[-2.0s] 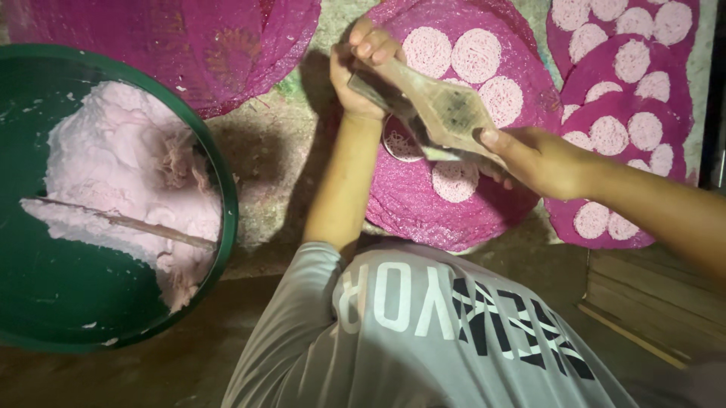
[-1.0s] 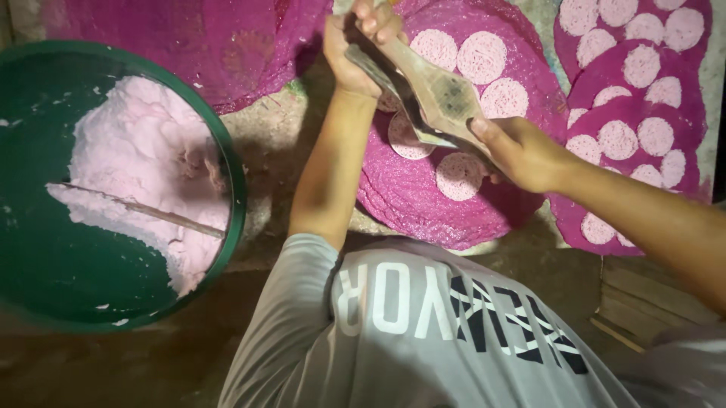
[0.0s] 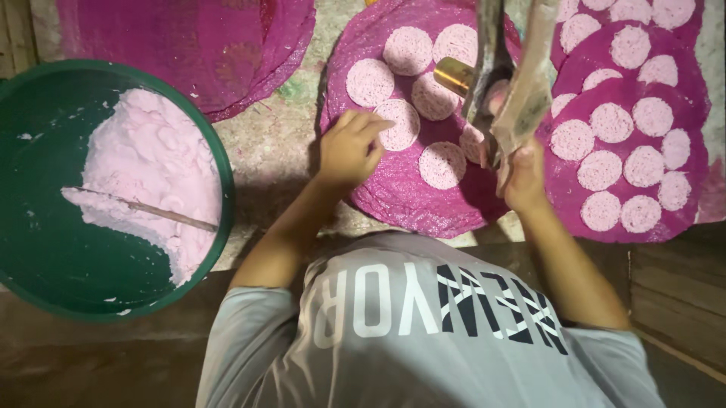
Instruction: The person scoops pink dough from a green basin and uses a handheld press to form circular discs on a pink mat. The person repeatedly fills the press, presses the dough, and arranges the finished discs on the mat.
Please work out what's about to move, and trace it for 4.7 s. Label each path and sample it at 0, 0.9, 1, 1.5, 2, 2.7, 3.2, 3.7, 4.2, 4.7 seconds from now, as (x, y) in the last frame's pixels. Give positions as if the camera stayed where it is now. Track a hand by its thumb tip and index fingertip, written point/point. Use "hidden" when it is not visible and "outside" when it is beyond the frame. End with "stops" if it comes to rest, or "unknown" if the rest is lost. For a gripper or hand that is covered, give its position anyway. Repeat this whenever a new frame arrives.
wooden dough press with brass cylinder: (501, 93) (553, 130) (555, 130) (543, 128) (544, 132) (515, 123) (377, 122) (339, 116) (346, 96) (360, 95)
white plastic ring mold: (396, 125) (396, 125) (396, 125) (387, 123) (375, 157) (353, 135) stops
left hand: (379, 142)/(394, 125) (381, 140)/(398, 126) (385, 132)/(389, 125) (404, 147)/(357, 97) (388, 187)/(353, 137) (330, 165)/(318, 138) (238, 80)/(295, 61) (220, 94)/(252, 100) (234, 64)/(264, 77) (253, 67)/(276, 77)
right hand: (528, 156)/(492, 129) (566, 192)/(530, 160) (566, 193)/(529, 161) (556, 190)/(514, 162) (560, 192)/(521, 168) (544, 178)/(496, 159) (426, 115)/(430, 152) (371, 110)/(408, 135) (379, 98)/(404, 111) (385, 94)/(413, 118)

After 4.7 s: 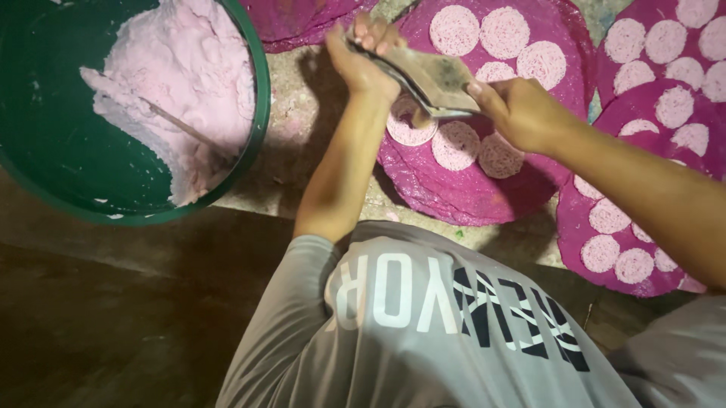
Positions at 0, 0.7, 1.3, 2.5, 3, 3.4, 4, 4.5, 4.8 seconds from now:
wooden dough press with brass cylinder: (438, 82) (435, 75) (565, 76) (510, 119) (541, 122) (586, 158) (598, 166) (601, 168) (594, 153)
left hand: (335, 19)/(357, 38) (354, 44)/(379, 59) (391, 146)/(406, 115) (488, 31)/(487, 55) (469, 110)/(450, 91) (440, 145)/(473, 120) (437, 154)/(464, 129) (410, 158)/(378, 80) (411, 155)/(382, 82)
right hand: (468, 88)/(481, 120) (475, 85)/(483, 118) (590, 120)/(540, 129) (545, 139)/(539, 159) (564, 153)/(550, 177) (597, 199)/(543, 204) (602, 211)/(551, 205) (603, 214)/(558, 199) (593, 204)/(550, 195)

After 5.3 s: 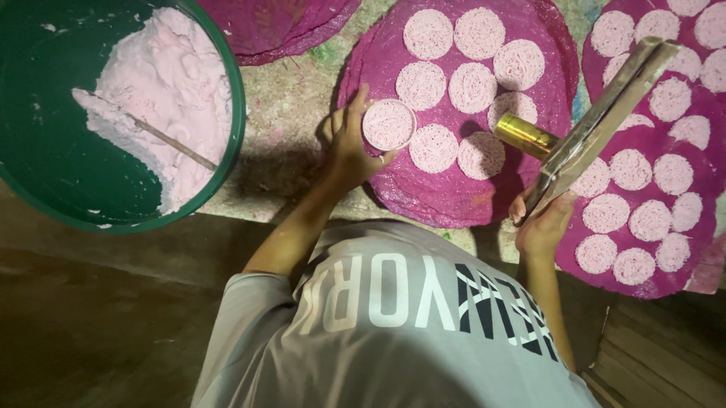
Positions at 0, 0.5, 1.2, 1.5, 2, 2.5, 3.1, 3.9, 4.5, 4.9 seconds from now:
wooden dough press with brass cylinder: (576, 147) (520, 43) outside outside outside outside outside outside outside outside
white plastic ring mold: (388, 125) (315, 139) (335, 178) (358, 175) (358, 175) (358, 175) hidden hidden (312, 155) (388, 126)
pink mesh mat with dough discs: (465, 93) (465, 93) (465, 93) (465, 93) (487, 77) (544, 89) outside outside stops
left hand: (393, 152)/(363, 88) (316, 160)/(274, 124) (331, 159)/(323, 133) (363, 73)/(364, 52) (391, 51)/(399, 22) (456, 39)/(482, 15) outside (369, 90)/(369, 85) (301, 163)/(288, 153) (365, 128)/(362, 120)
right hand: (574, 197)/(534, 190) (505, 107)/(498, 91) (436, 41)/(444, 16) (576, 103)/(588, 88) (574, 100)/(581, 99) (650, 83)/(640, 87) outside outside (320, 4)/outside (503, 4)/outside

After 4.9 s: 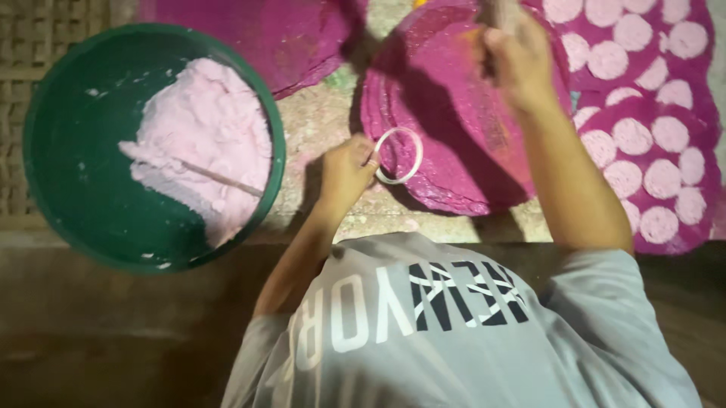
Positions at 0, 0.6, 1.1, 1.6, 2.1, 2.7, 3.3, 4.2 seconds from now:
wooden dough press with brass cylinder: (501, 14) (688, 134) outside outside outside (642, 90) (364, 147) (202, 272)
white plastic ring mold: (397, 155) (449, 134) (477, 143) outside outside (440, 114) (450, 104) (450, 104)
empty pink mesh mat: (471, 102) (471, 102) (495, 108) (534, 77) (480, 65) (464, 65) stops
left hand: (374, 160)/(371, 153) (435, 178)/(455, 164) (488, 173)/(479, 163) outside outside (455, 161)/(469, 125) (401, 225)/(390, 183) (240, 305)/(247, 240)
right hand: (487, 38)/(480, 28) (630, 188)/(638, 168) (669, 198)/(691, 179) (687, 203)/(718, 191) (669, 199)/(698, 189) (607, 158)/(570, 143) (412, 156)/(391, 198) (290, 262)/(284, 213)

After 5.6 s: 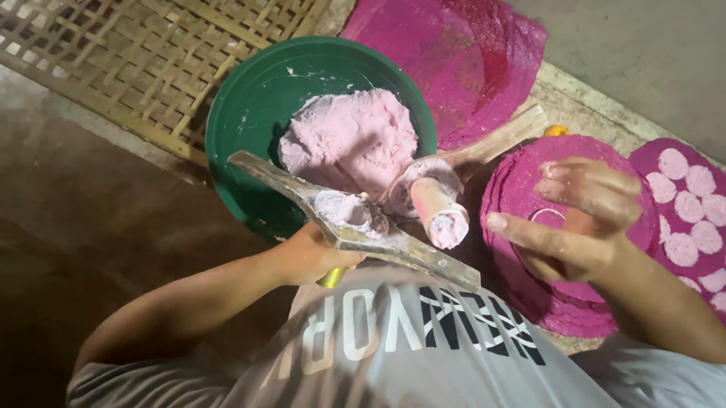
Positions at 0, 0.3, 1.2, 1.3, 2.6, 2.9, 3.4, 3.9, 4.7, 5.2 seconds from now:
wooden dough press with brass cylinder: (380, 215) (384, 218) (319, 178) (250, 155) (218, 170) (219, 165) (236, 181) (234, 180) (222, 157) (216, 157)
wooden spatula stick: (351, 164) (351, 164) (351, 164) (351, 164) (351, 164) (351, 164) (351, 164) (351, 164) (351, 164) (304, 174)
left hand: (359, 256)/(363, 248) (361, 261)/(364, 254) (313, 227)/(319, 203) (273, 189)/(267, 166) (246, 173)/(219, 155) (246, 165)/(219, 145) (263, 186)/(235, 161) (258, 184)/(232, 164) (243, 159)/(212, 137) (245, 156)/(211, 135)
right hand: (495, 216)/(494, 224) (489, 235)/(485, 238) (440, 179)/(413, 178) (389, 142)/(366, 120) (313, 178)/(314, 152) (328, 153)/(320, 141) (301, 195)/(286, 153) (325, 158)/(329, 99) (337, 157)/(354, 157) (339, 191)/(323, 181)

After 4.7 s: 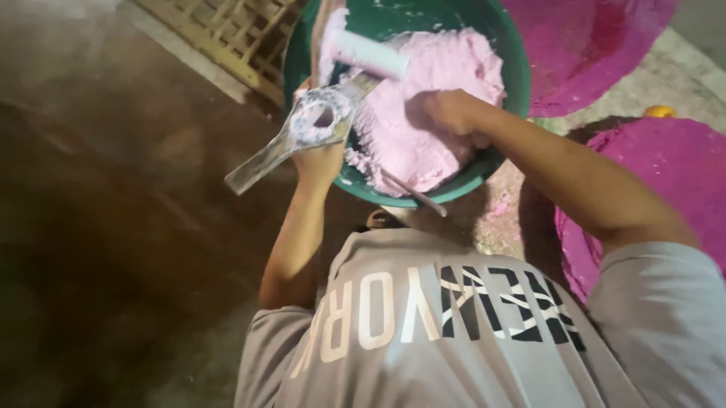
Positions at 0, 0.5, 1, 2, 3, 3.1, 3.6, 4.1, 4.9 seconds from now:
wooden dough press with brass cylinder: (323, 102) (318, 101) (332, 104) (391, 81) (431, 98) (448, 112) (443, 127) (413, 138) (401, 75)
wooden spatula stick: (403, 186) (391, 142) (489, 200) (545, 247) (574, 212) (584, 180) (567, 178) outside (592, 233)
left hand: (344, 109)/(318, 79) (347, 105)/(318, 76) (358, 114)/(334, 78) (409, 107)/(400, 56) (424, 107)/(413, 37) (425, 105)/(429, 45) (444, 140)/(447, 75) (425, 151)/(434, 120) (424, 95)/(411, 55)
right hand: (420, 120)/(437, 123) (429, 158)/(412, 144) (495, 189)/(476, 181) (480, 198)/(469, 158) (511, 180)/(495, 161) (531, 162)/(508, 153) (499, 160)/(497, 150) (571, 190)/(568, 170) (490, 180)/(477, 141)

